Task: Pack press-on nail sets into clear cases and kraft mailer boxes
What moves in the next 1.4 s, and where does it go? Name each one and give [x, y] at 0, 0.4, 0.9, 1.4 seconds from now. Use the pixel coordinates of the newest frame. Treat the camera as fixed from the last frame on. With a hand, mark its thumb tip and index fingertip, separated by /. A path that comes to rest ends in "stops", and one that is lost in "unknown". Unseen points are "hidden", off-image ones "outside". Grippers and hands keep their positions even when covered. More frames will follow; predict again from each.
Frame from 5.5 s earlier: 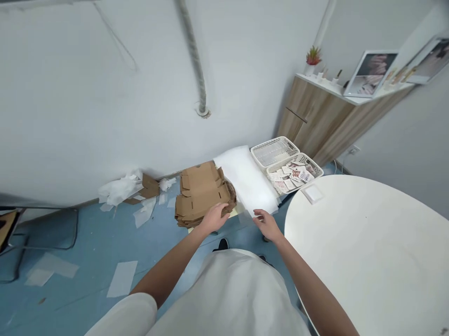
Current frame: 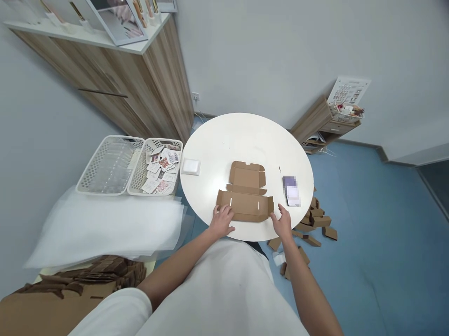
left hand: [234, 230]/[236, 216] [237, 228]/[240, 205] [237, 225]/[240, 193] [235, 220]/[240, 192]
right hand: [273, 214]/[278, 205] [266, 191]/[269, 184] [260, 186]/[258, 182] [252, 209]/[255, 189]

